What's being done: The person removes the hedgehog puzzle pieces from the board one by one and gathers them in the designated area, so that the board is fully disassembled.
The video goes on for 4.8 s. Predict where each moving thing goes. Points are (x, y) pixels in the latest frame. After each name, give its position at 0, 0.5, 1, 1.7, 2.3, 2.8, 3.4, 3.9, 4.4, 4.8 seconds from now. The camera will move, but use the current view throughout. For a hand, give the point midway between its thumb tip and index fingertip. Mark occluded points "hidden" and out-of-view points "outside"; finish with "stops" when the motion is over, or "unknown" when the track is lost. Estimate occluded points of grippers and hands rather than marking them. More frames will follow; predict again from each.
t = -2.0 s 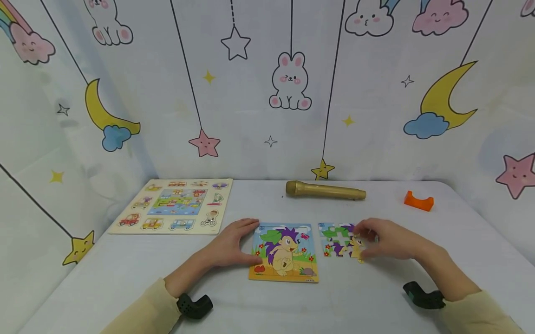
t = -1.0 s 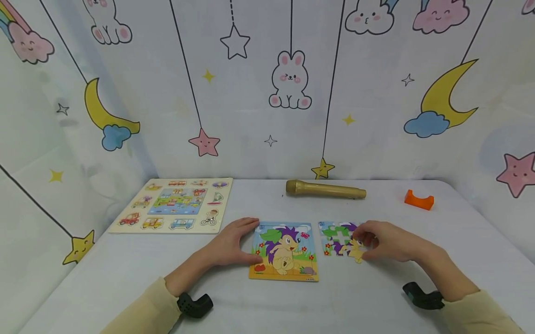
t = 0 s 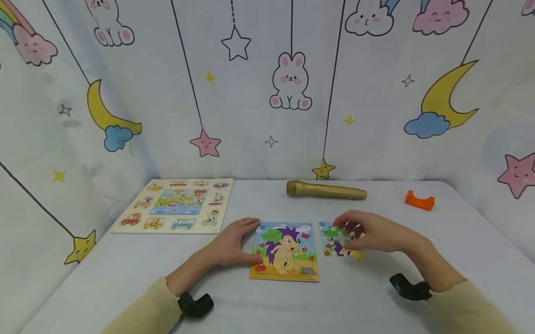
hedgehog snout and flower puzzle piece: (303, 249) (303, 249) (300, 248) (299, 246) (299, 246) (300, 245) (327, 231) (367, 241) (378, 248) (379, 250)
right hand: (340, 237) (299, 243) (297, 252) (297, 247) (298, 247) (300, 244) (327, 231) (367, 240) (377, 246) (385, 248)

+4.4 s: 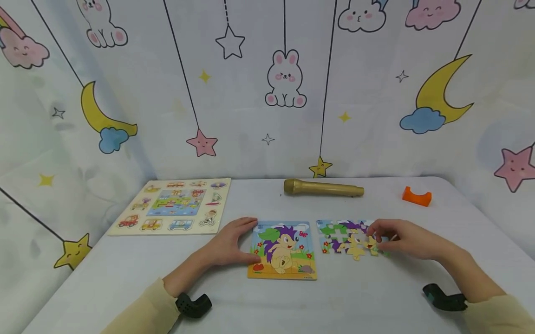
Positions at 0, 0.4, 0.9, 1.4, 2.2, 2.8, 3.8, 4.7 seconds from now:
right hand: (374, 242) (382, 244) (385, 249) (384, 248) (385, 248) (383, 248) (300, 231) (267, 257)

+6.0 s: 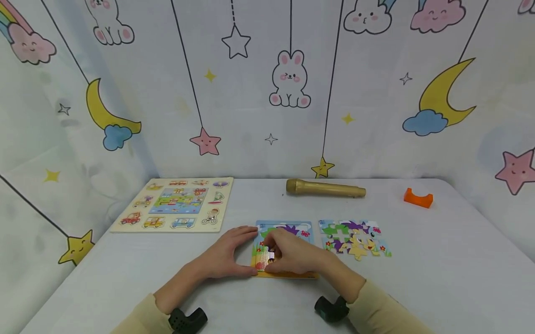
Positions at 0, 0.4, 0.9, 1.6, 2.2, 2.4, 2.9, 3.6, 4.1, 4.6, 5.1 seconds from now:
red apple corner puzzle piece: (262, 260) (262, 260) (263, 259) (289, 239) (328, 258) (336, 265) stops
right hand: (266, 259) (263, 257) (264, 251) (291, 230) (325, 246) (334, 252) (336, 256) (339, 270) stops

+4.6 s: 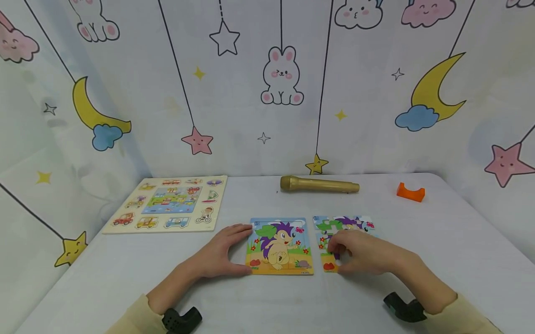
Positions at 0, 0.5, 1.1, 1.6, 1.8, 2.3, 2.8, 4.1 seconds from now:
hedgehog belly and feet puzzle piece: (279, 259) (279, 259) (279, 259) (279, 259) (279, 259) (278, 259) (278, 257) (297, 243)
right hand: (334, 266) (334, 265) (310, 251) (283, 254) (283, 258) (284, 261) (283, 256) (304, 234)

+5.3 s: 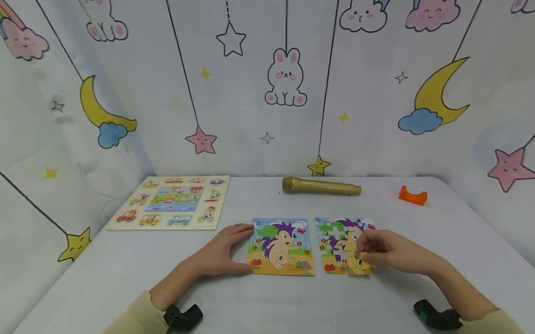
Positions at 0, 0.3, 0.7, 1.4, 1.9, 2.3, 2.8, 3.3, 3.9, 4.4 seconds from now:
right hand: (364, 257) (362, 258) (363, 260) (364, 269) (364, 271) (363, 271) (362, 270) (362, 271) (355, 271) (352, 271)

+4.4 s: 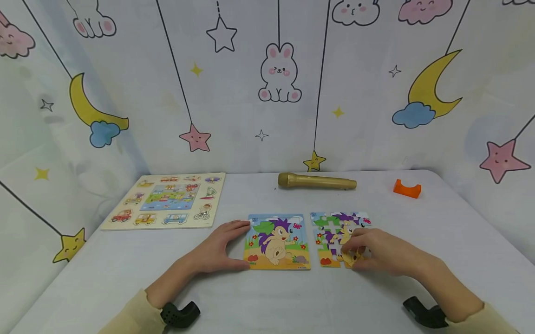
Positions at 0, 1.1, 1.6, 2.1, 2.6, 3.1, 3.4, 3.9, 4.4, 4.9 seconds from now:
right hand: (348, 265) (353, 260) (356, 261) (356, 261) (352, 257) (321, 248) (298, 245) (292, 251) stops

